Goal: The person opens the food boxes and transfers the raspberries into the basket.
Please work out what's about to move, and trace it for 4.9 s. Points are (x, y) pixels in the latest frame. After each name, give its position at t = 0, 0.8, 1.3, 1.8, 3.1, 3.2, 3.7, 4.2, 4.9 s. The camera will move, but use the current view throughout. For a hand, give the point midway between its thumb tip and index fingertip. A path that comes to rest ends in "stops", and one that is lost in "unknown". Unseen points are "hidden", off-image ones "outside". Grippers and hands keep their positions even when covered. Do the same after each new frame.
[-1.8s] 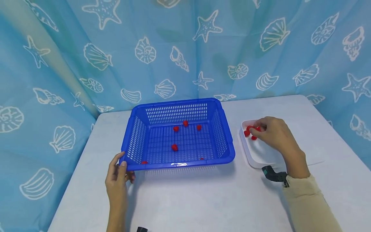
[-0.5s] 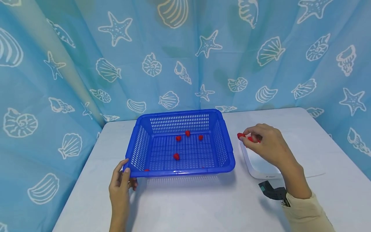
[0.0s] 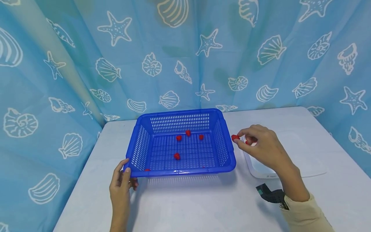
red raspberry: (235, 138) (224, 144) (210, 166) hidden hidden hidden hidden hidden hidden
right hand: (237, 139) (226, 144) (227, 144) (243, 137) (257, 138) (258, 138) (256, 142) (256, 145) (255, 139)

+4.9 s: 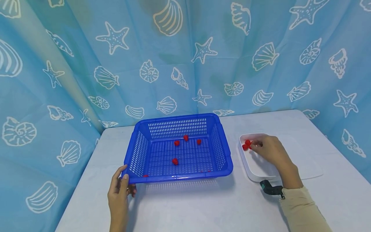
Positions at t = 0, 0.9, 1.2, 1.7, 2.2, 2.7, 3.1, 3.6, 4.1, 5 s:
red raspberry: (250, 146) (247, 141) (244, 140) (239, 142) (234, 144) (228, 148) (224, 151) (214, 170) stops
right hand: (252, 142) (250, 140) (247, 139) (242, 140) (237, 142) (230, 146) (227, 148) (230, 145) (244, 138) (247, 140)

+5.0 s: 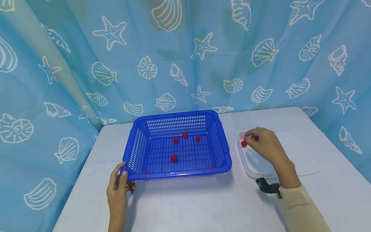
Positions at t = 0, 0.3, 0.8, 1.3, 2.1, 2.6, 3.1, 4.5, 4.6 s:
red raspberry: (243, 144) (243, 144) (243, 143) (242, 143) (243, 142) (244, 139) (242, 137) (234, 136) (233, 137)
right hand: (246, 137) (245, 138) (243, 140) (243, 140) (244, 141) (245, 140) (245, 136) (236, 137) (236, 137)

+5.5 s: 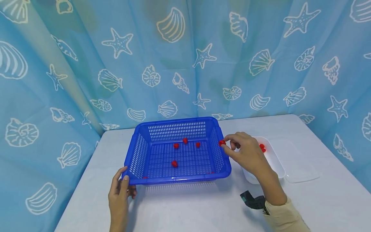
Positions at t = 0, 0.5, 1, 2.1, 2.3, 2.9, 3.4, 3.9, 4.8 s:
red raspberry: (222, 142) (213, 143) (206, 163) stops
red raspberry: hidden (260, 153) (260, 153) (260, 153) (260, 153) (257, 153) (256, 154) (251, 147) (232, 141)
right hand: (225, 143) (216, 144) (217, 143) (258, 139) (259, 143) (260, 153) (258, 155) (255, 146) (234, 142)

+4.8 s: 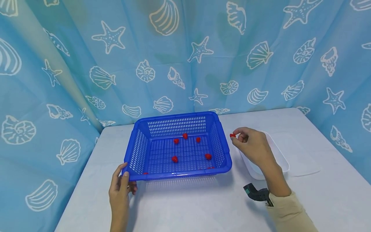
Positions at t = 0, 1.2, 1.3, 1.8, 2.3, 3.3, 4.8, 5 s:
red raspberry: (232, 135) (217, 142) (216, 143) (212, 143) (210, 145) (200, 148) stops
right hand: (235, 136) (218, 144) (218, 144) (214, 144) (211, 146) (226, 135) (248, 137) (247, 139)

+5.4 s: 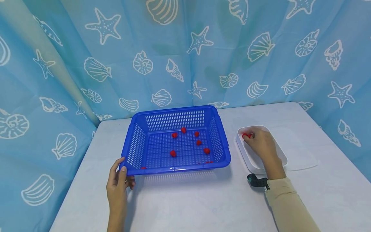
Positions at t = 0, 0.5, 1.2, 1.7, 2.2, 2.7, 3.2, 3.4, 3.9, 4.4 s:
red raspberry: (244, 136) (244, 136) (245, 136) (247, 135) (243, 130) (242, 128) (236, 128) (232, 129) (226, 132) (215, 139)
right hand: (247, 135) (248, 137) (247, 138) (250, 136) (248, 131) (247, 129) (241, 129) (238, 130) (231, 133) (222, 135)

